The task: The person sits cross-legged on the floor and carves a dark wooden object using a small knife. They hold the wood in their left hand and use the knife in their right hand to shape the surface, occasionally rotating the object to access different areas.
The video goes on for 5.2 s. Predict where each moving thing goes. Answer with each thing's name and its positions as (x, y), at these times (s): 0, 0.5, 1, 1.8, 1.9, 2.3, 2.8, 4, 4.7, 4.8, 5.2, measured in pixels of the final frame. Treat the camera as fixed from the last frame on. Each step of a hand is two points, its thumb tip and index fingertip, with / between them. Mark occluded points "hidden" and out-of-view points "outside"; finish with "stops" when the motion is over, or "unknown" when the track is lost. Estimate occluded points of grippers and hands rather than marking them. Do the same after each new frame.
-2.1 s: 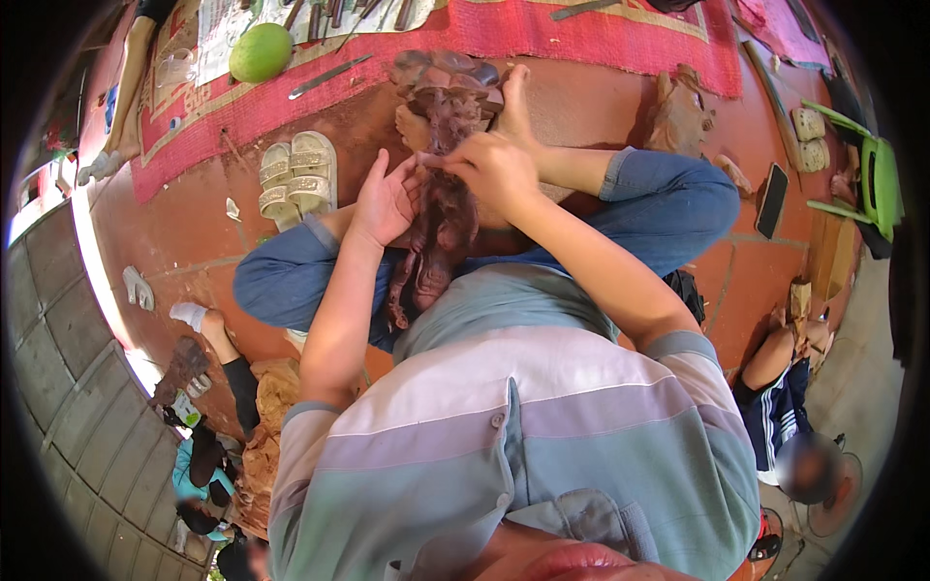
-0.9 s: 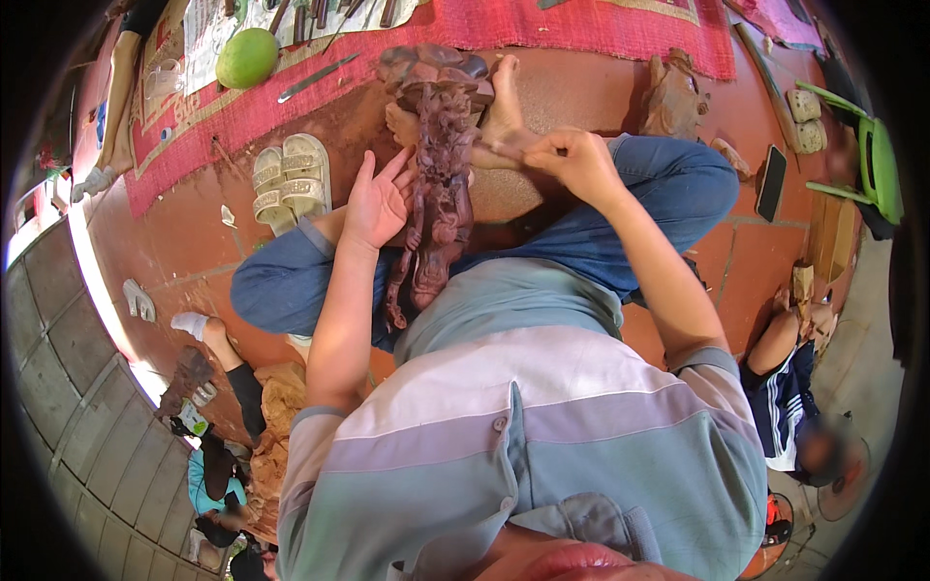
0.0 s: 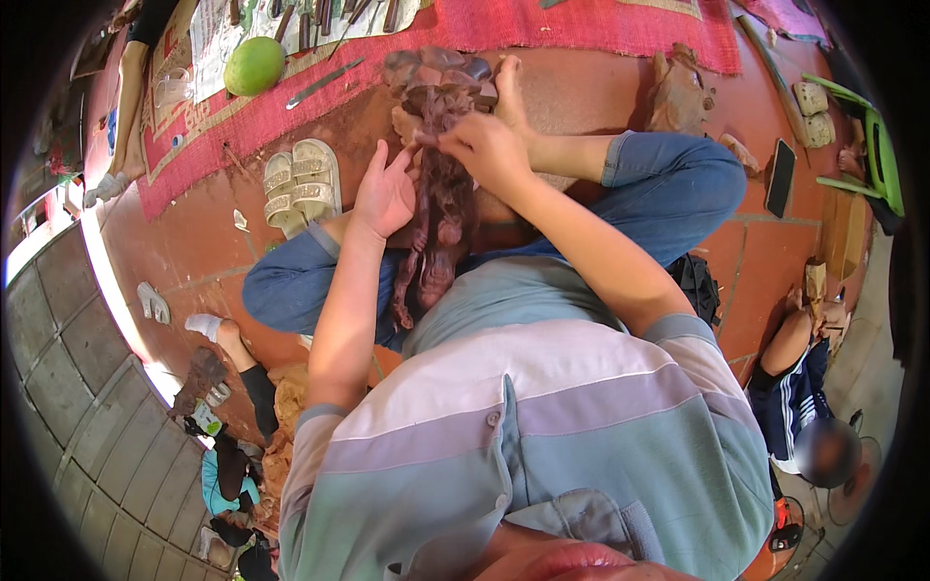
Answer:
small brown carving tool: (427, 138) (421, 135) (421, 158) (462, 177) (488, 178) (432, 182) (414, 192) (470, 164) (416, 176) (406, 172) (433, 180)
left hand: (380, 140)/(428, 138) (376, 143)/(427, 140) (377, 145)/(428, 143) (376, 137)/(428, 135) (375, 138)/(428, 137) (371, 139)/(433, 135) (363, 142)/(427, 139) (369, 141)/(428, 134) (365, 145)/(423, 136) stops
right hand: (452, 148)/(455, 144) (443, 146)/(445, 138) (448, 160)/(446, 152) (489, 184)/(486, 177) (506, 179)/(503, 172) (462, 186)/(458, 181) (431, 200)/(427, 195) (509, 177)/(505, 169) (447, 172)/(441, 166) (436, 175)/(431, 170) (464, 175)/(460, 169)

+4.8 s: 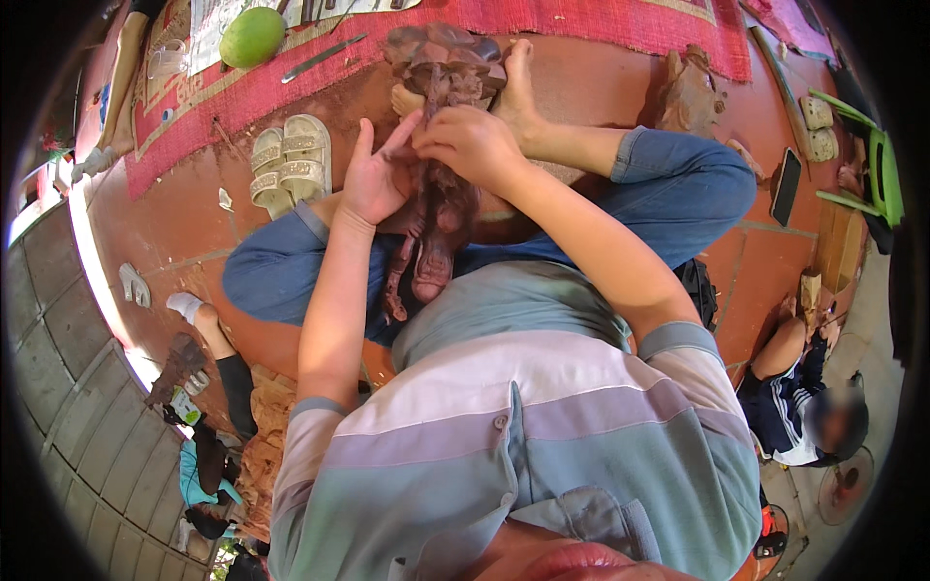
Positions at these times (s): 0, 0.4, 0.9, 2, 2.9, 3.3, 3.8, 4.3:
small brown carving tool: (405, 150) (434, 160) (490, 138) (486, 136) (443, 133) (419, 113) (462, 125) (509, 132)
right hand: (437, 155)/(432, 150) (467, 157)/(464, 150) (506, 152)/(503, 146) (501, 153)/(499, 145) (472, 142)/(470, 135) (442, 121)/(440, 113) (483, 132)/(484, 126) (516, 143)/(515, 135)

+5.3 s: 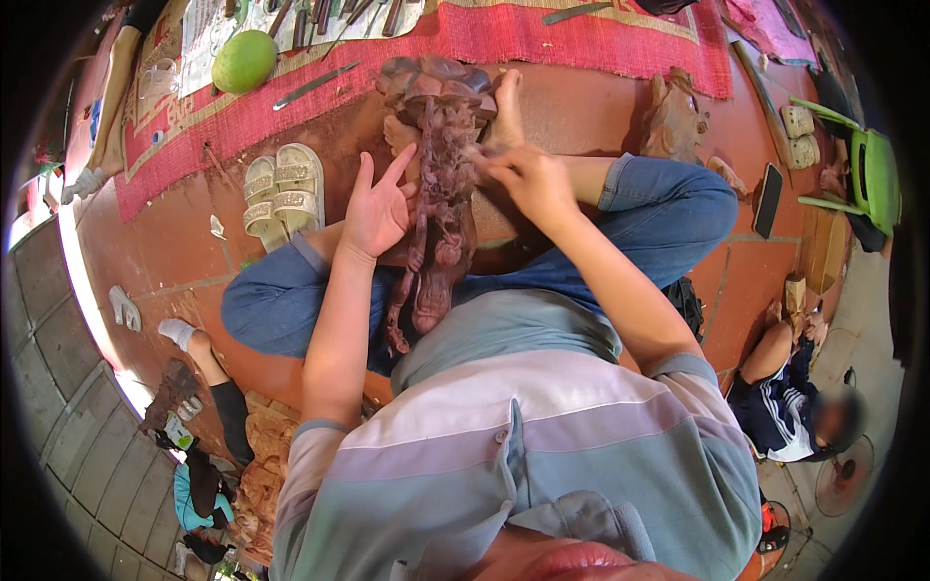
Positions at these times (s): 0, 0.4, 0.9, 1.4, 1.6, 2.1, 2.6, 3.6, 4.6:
small brown carving tool: (478, 157) (419, 110) (437, 138) (465, 173) (439, 129) (455, 171) (501, 201) (399, 203) (480, 175)
left hand: (361, 153)/(419, 148) (363, 152)/(420, 147) (388, 150)/(424, 154) (390, 142)/(435, 139) (387, 143)/(433, 139) (390, 148)/(428, 151) (369, 165)/(416, 160) (359, 175)/(407, 169) (370, 172)/(400, 167)
right hand: (487, 167)/(492, 163) (435, 121)/(444, 124) (456, 151)/(464, 145) (490, 186)/(490, 176) (459, 149)/(458, 139) (485, 179)/(484, 165) (519, 206)/(517, 197) (425, 203)/(420, 195) (504, 183)/(498, 173)

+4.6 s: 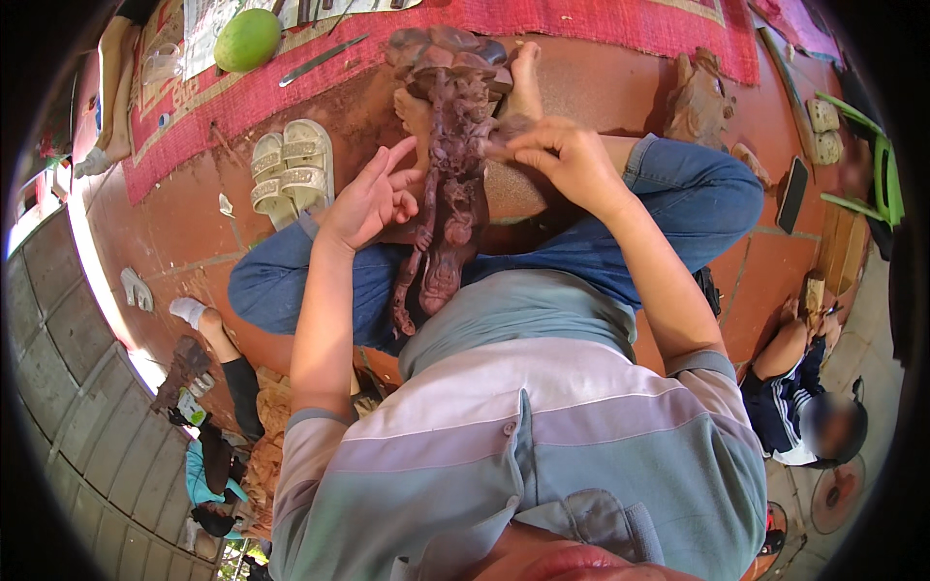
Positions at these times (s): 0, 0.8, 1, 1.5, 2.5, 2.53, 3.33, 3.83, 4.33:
small brown carving tool: (494, 150) (433, 164) (456, 190) (468, 177) (472, 180) (478, 184) (404, 176) (429, 179) (459, 174)
left hand: (378, 146)/(410, 141) (380, 188)/(424, 169) (364, 202)/(419, 176) (356, 197)/(424, 171) (363, 205)/(419, 178) stops
right hand: (518, 159)/(512, 148) (476, 167)/(466, 154) (492, 192)/(481, 183) (501, 189)/(494, 178) (490, 193)/(482, 182) (498, 198)/(490, 186) (434, 179)/(427, 173) (465, 178)/(456, 174) (496, 179)/(477, 170)

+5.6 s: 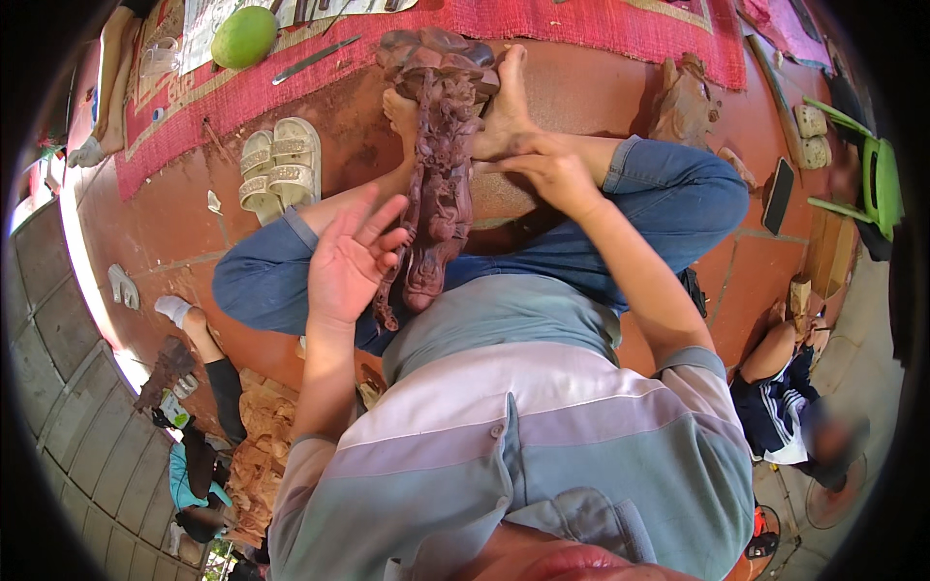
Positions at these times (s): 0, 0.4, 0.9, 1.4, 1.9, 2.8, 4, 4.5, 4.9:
dark carved wooden statue: (437, 171) (438, 171) (441, 169) (441, 168) (442, 168) (444, 166) (374, 126) (402, 43) (443, 29)
small brown carving tool: (490, 167) (451, 166) (485, 150) (465, 122) (422, 147) (492, 105) (568, 86) (573, 86) (576, 69)
left hand: (334, 214)/(372, 187) (401, 243)/(397, 214) (419, 246)/(407, 204) (426, 245)/(413, 202) (428, 250)/(409, 208) (432, 247)/(410, 203) (246, 163)/(270, 136) outside outside
right hand: (523, 170)/(507, 166) (486, 174)/(472, 164) (513, 155)/(505, 147) (489, 142)/(482, 129) (476, 131)/(458, 126) (527, 115)/(510, 107) (587, 104)/(586, 91) (591, 103)/(591, 89) (593, 90)/(594, 79)

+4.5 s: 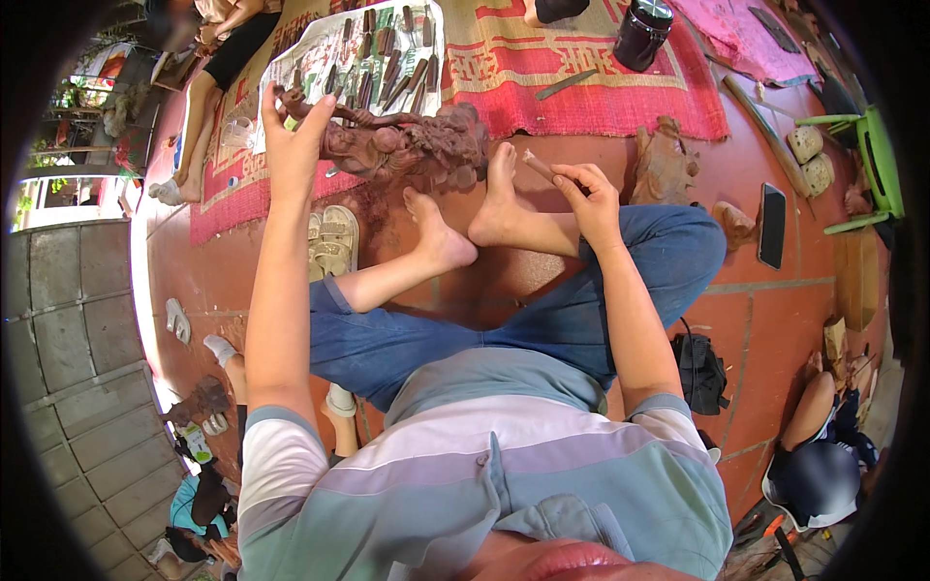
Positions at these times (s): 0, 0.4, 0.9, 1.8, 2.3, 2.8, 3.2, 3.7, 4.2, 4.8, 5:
dark carved wooden statue: (395, 145) (415, 133) (414, 139) (441, 128) (422, 123) (429, 121) (391, 127) (359, 134) (360, 133) (370, 131) (376, 128)
small brown carving tool: (541, 167) (541, 152) (585, 136) (539, 131) (457, 146) (428, 143) (485, 100) (386, 105) (386, 153) (399, 145) (397, 171)
left hand: (328, 95)/(294, 82) (362, 73)/(354, 13) (383, 93)/(325, 46) (397, 57)/outside (394, 62)/(386, 13) (419, 61)/outside (343, 60)/(342, 20) (297, 70)/(297, 57) (298, 74)/(296, 59) (315, 70)/(312, 53) (325, 65)/(319, 47)
right hand: (558, 179)/(557, 166) (558, 167)/(560, 158) (585, 156)/(585, 140) (537, 148)/(535, 131) (473, 173)/(470, 148) (451, 179)/(439, 155) (485, 125)/(489, 100) (409, 135)/(400, 111) (418, 182)/(406, 164) (420, 173)/(412, 149) (417, 193)/(408, 173)

